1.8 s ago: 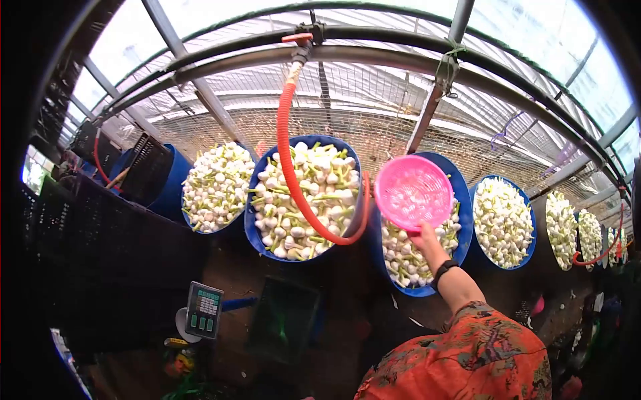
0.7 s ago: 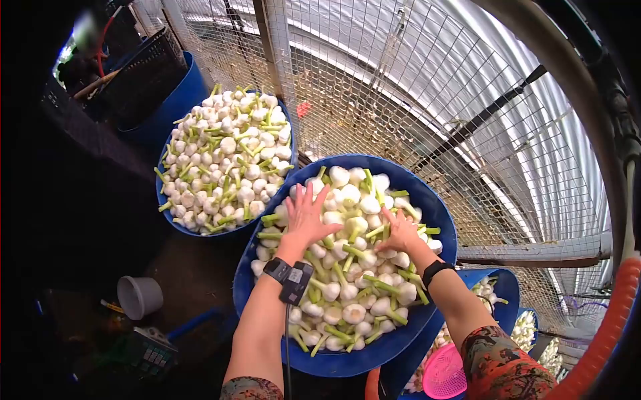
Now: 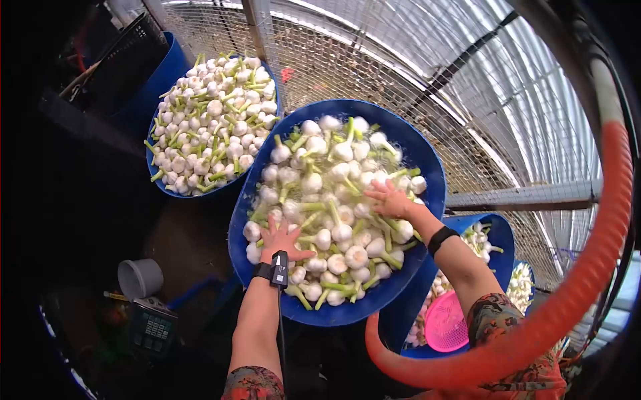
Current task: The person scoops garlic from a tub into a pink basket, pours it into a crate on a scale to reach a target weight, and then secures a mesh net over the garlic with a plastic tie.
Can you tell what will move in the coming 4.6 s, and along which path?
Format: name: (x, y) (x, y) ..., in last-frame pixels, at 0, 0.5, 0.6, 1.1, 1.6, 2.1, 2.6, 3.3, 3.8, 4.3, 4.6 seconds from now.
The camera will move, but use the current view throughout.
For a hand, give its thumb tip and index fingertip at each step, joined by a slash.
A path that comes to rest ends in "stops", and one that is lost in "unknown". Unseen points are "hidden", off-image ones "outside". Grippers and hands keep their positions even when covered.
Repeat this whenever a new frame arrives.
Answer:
pink plastic basket: (451, 322) (455, 320) (453, 319) (504, 322) (460, 298) (446, 293) (453, 287) (454, 290) (461, 301) (468, 310) (472, 317)
left hand: (314, 255)/(299, 225) (313, 303)/(302, 293) (312, 302)/(304, 294) (427, 358)/(429, 346) (402, 304)/(389, 302) (431, 302)/(422, 296) (414, 296)/(408, 295) (418, 289)/(411, 288) (426, 296)/(421, 296) (442, 300)/(441, 297) (456, 307)/(456, 304)
right hand: (379, 212)/(370, 186) (456, 339)/(456, 346) (448, 337)/(443, 336) (488, 345)/(510, 338) (455, 318)/(473, 302) (453, 299)/(454, 292) (456, 299)/(453, 300) (459, 302)/(455, 298) (479, 310)/(476, 294) (486, 321)/(483, 311) (489, 322)/(486, 317)

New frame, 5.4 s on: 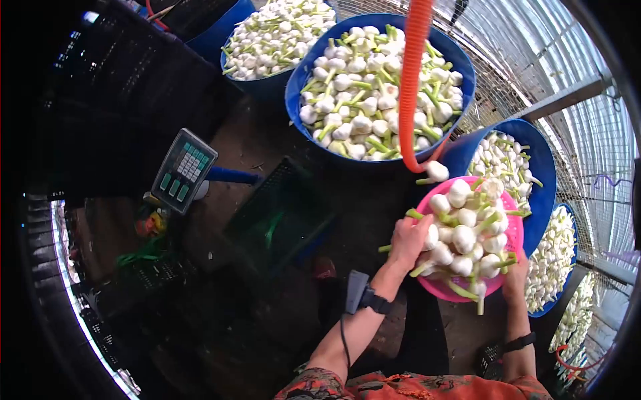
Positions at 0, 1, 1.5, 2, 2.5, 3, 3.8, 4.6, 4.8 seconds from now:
pink plastic basket: (467, 240) (264, 248) (383, 259) (502, 214) (485, 205) (488, 212) (492, 221) (534, 230) (525, 236)
white garlic bulb: (437, 171) (437, 171) (437, 171) (437, 171) (448, 197) hidden hidden hidden hidden
left hand: (425, 214)/(427, 221) (226, 224)/(234, 229) (292, 243)/(292, 238) (366, 233)/(361, 225) (428, 215)/(429, 222) (454, 196)/(429, 191) (495, 215)/(487, 202) (553, 251)/(560, 234) (546, 264)/(554, 243)
right hand: (504, 255)/(503, 246) (292, 234)/(290, 228) (438, 277)/(441, 246) (519, 235)/(529, 213) (487, 218)/(497, 209) (492, 219)/(493, 215) (502, 227)/(505, 216) (537, 263)/(537, 250) (531, 275)/(532, 259)

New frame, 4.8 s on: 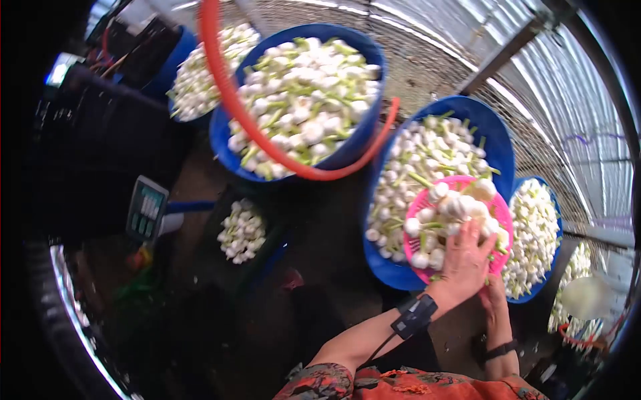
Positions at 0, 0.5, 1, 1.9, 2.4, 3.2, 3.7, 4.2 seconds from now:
pink plastic basket: (457, 228) (246, 268) (219, 276) (282, 247) (403, 238) (429, 233) (431, 232) (416, 234)
left hand: (482, 261)/(490, 235) (239, 274)/(229, 255) (219, 294)/(223, 294) (219, 254)/(214, 249) (251, 228)/(239, 214) (219, 247)/(213, 247) (252, 224)/(241, 211) (262, 220)/(247, 209)
right hand: (477, 270)/(481, 251) (286, 279)/(287, 267) (223, 269)/(236, 272) (288, 289)/(302, 268) (395, 283)/(394, 279) (420, 266)/(416, 263) (420, 267)/(419, 265) (406, 265)/(404, 263)

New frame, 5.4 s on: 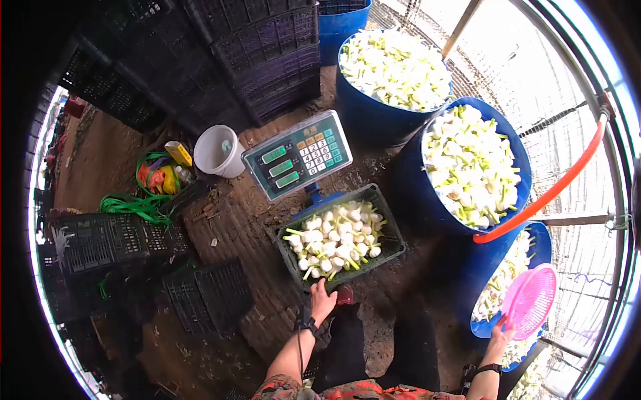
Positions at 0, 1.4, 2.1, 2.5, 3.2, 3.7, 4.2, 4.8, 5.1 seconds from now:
pink plastic basket: (530, 301) (489, 141) (482, 142) (477, 142) (470, 162) (464, 162) (471, 155) (471, 152) (470, 150)
left hand: (336, 293)/(324, 278) (472, 159)/(463, 155) (470, 150)/(471, 157) (418, 141)/(413, 151) (433, 148)/(428, 152) (438, 146)/(445, 156) (441, 154)/(446, 155) stops
right hand: (512, 320)/(508, 314) (495, 162)/(497, 140) (493, 159)/(494, 140) (490, 157)/(488, 141) (484, 162)/(481, 159) (482, 163)/(482, 166) (503, 178)/(505, 176) (485, 134)/(485, 133) (490, 139)/(496, 144)

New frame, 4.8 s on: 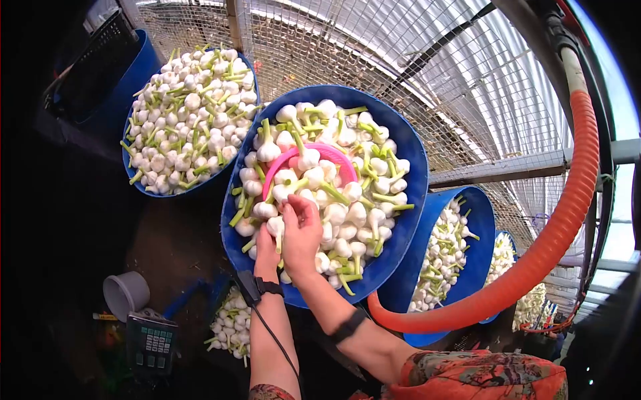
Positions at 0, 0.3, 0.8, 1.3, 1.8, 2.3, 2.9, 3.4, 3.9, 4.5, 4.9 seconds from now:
pink plastic basket: (309, 185) (307, 181) (312, 189) (299, 171) (255, 270) (276, 340) (269, 349) (279, 368) (281, 372) (280, 373) (284, 383)
left hand: (268, 221)/(279, 222) (264, 224)/(277, 221) (265, 228)/(275, 221) (263, 235)/(272, 226) (232, 356)/(241, 339) (239, 380)/(249, 370) (241, 372)/(244, 373) (250, 394)/(252, 396) outside outside outside
right hand: (282, 209)/(285, 201) (319, 166)/(335, 163) (339, 158)/(347, 158) (327, 123)/(335, 126) (263, 223)/(262, 207) (274, 319)/(275, 311) (256, 335)/(259, 337) (266, 350)/(271, 352) (274, 355)/(278, 356) (281, 353)/(283, 353) (282, 368)/(285, 372)

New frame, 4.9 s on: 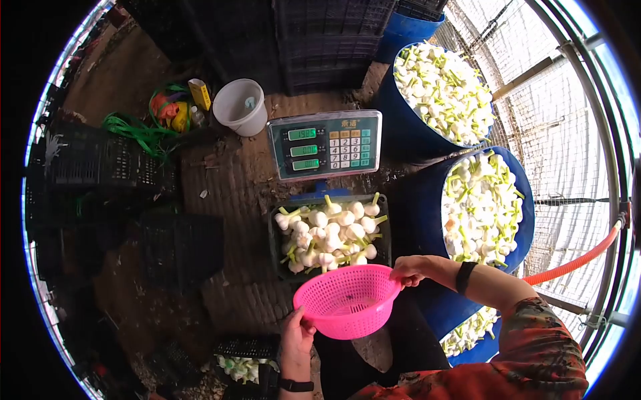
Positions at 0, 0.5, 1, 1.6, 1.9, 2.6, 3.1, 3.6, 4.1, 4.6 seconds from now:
pink plastic basket: (348, 301) (481, 214) (494, 204) stops
white garlic bulb: hidden hidden hidden (359, 230) (464, 226) (477, 234) (426, 228) hidden hidden hidden
left hand: (304, 306)/(304, 310) (445, 281)/(443, 271) (383, 289)/(378, 284) (336, 319)/(331, 315) (323, 312)/(320, 309) (327, 306)/(324, 303) (335, 300)/(332, 297) (319, 313)/(316, 309) (319, 319)/(317, 316) (319, 324)/(315, 322)
right hand: (393, 281)/(397, 284) (515, 220)/(514, 216) (394, 217)/(395, 213) (359, 240)/(360, 223) (452, 231)/(464, 219) (469, 237)/(477, 228) (420, 233)/(429, 218) (401, 229)/(403, 224) (377, 244)/(380, 238) (373, 241)/(377, 237)

